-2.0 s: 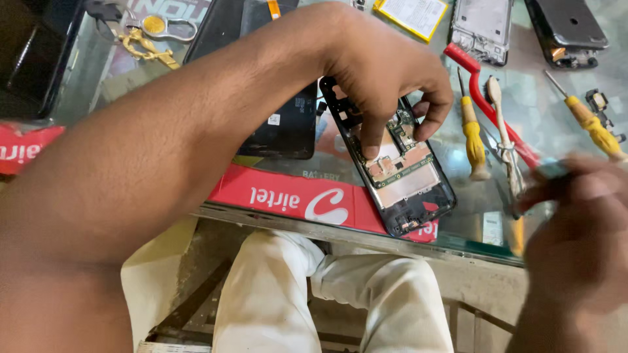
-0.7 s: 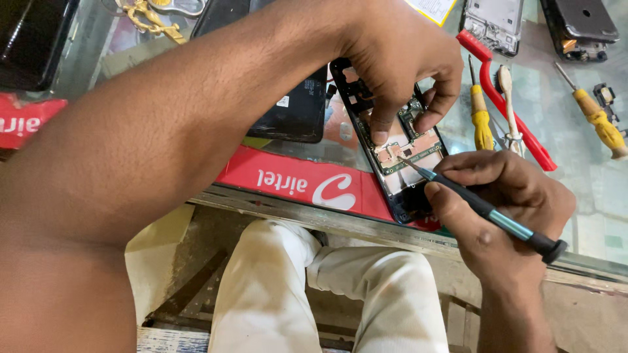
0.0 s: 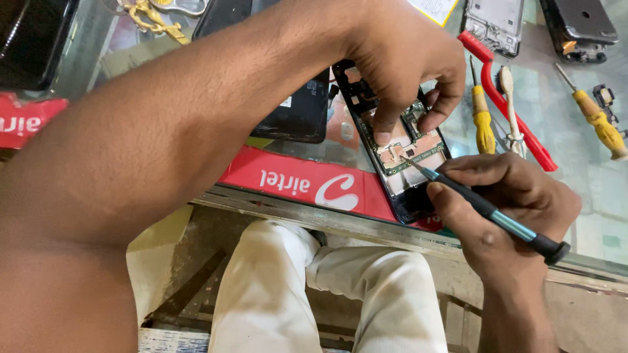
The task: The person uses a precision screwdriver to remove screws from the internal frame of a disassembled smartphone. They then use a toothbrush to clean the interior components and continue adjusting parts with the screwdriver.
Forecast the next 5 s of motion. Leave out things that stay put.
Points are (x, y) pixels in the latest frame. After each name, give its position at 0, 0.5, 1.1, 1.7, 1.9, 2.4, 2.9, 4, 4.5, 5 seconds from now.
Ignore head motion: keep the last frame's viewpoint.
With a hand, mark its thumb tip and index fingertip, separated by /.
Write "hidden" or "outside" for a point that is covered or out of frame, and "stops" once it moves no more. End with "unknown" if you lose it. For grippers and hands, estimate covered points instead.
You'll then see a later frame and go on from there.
black and teal precision screwdriver: (488, 210) (480, 202) (473, 205) (479, 204) (486, 207) (475, 206) (478, 196) (483, 193) (487, 212) (484, 208)
right hand: (446, 181)/(457, 177) (436, 176)/(452, 167) (434, 172)/(449, 168) (435, 176)/(452, 171) (440, 176)/(456, 171) (437, 175)/(455, 169) (439, 171)/(457, 164) (445, 167)/(465, 164) (446, 180)/(463, 180) (446, 177)/(464, 174)

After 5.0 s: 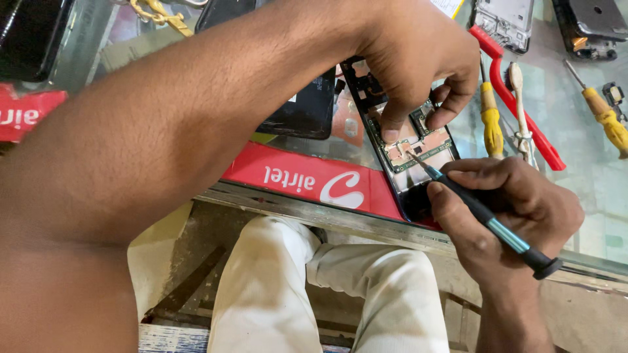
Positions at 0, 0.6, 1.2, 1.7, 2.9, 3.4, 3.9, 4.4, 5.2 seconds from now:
right hand: (447, 184)/(465, 181) (447, 182)/(460, 176) (445, 181)/(460, 176) (457, 178)/(469, 163) (451, 185)/(467, 181) (448, 187)/(464, 179) stops

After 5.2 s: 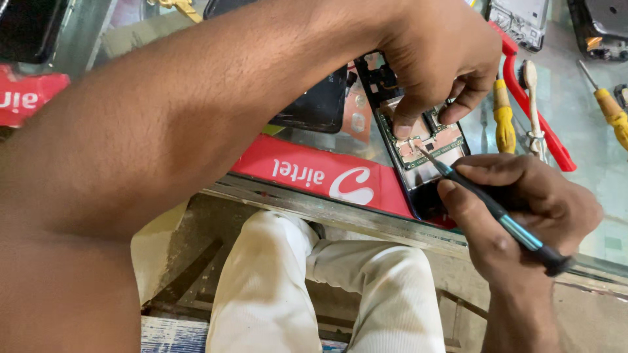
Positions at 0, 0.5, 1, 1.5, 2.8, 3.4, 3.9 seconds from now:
black and teal precision screwdriver: (496, 211) (501, 217) (496, 213) (506, 216) (504, 204) (510, 220) (496, 219)

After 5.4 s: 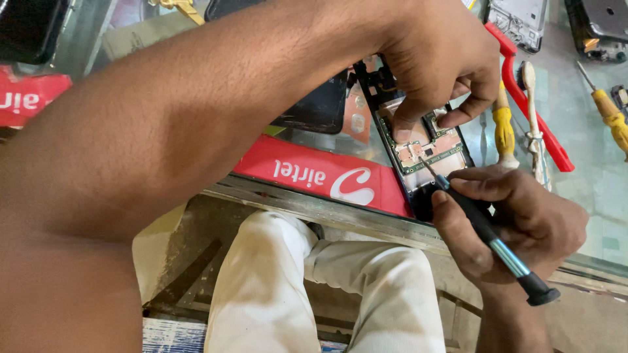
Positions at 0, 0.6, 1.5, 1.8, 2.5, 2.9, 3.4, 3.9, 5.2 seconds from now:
black and teal precision screwdriver: (489, 234) (495, 230) (498, 228) (499, 232) (497, 223) (497, 226) (493, 231) stops
left hand: (388, 137)/(433, 124) (386, 134)/(432, 123) (387, 136)/(432, 122) (386, 136)/(434, 123) (388, 138)/(455, 118) (387, 137)/(450, 120) stops

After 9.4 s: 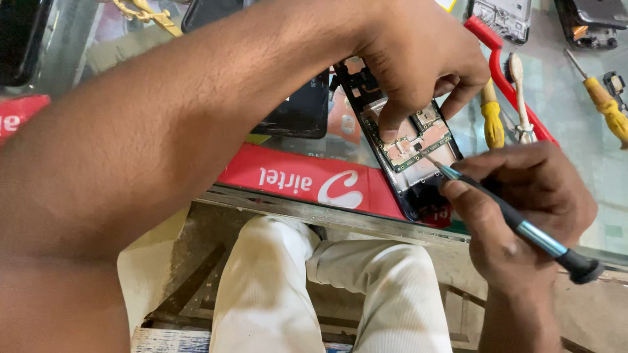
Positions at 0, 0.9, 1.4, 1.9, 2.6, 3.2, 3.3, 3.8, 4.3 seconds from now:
black and teal precision screwdriver: (512, 218) (508, 220) (493, 217) (489, 204) (517, 190) (561, 161) (572, 146) (557, 166) (555, 158)
left hand: (377, 139)/(437, 112) (378, 137)/(437, 111) (378, 136)/(437, 110) (377, 134)/(436, 109) (410, 119)/(474, 94) (451, 227)/(421, 177) (451, 224)/(419, 177) (451, 221)/(420, 174) (459, 231)/(434, 178)
right hand: (465, 175)/(478, 166) (456, 180)/(458, 167) (444, 183)/(458, 170) (445, 170)/(456, 162) (471, 168)/(482, 160) (513, 138)/(497, 135) (517, 134)/(508, 123) (489, 164)/(499, 161) (511, 158)/(507, 153)

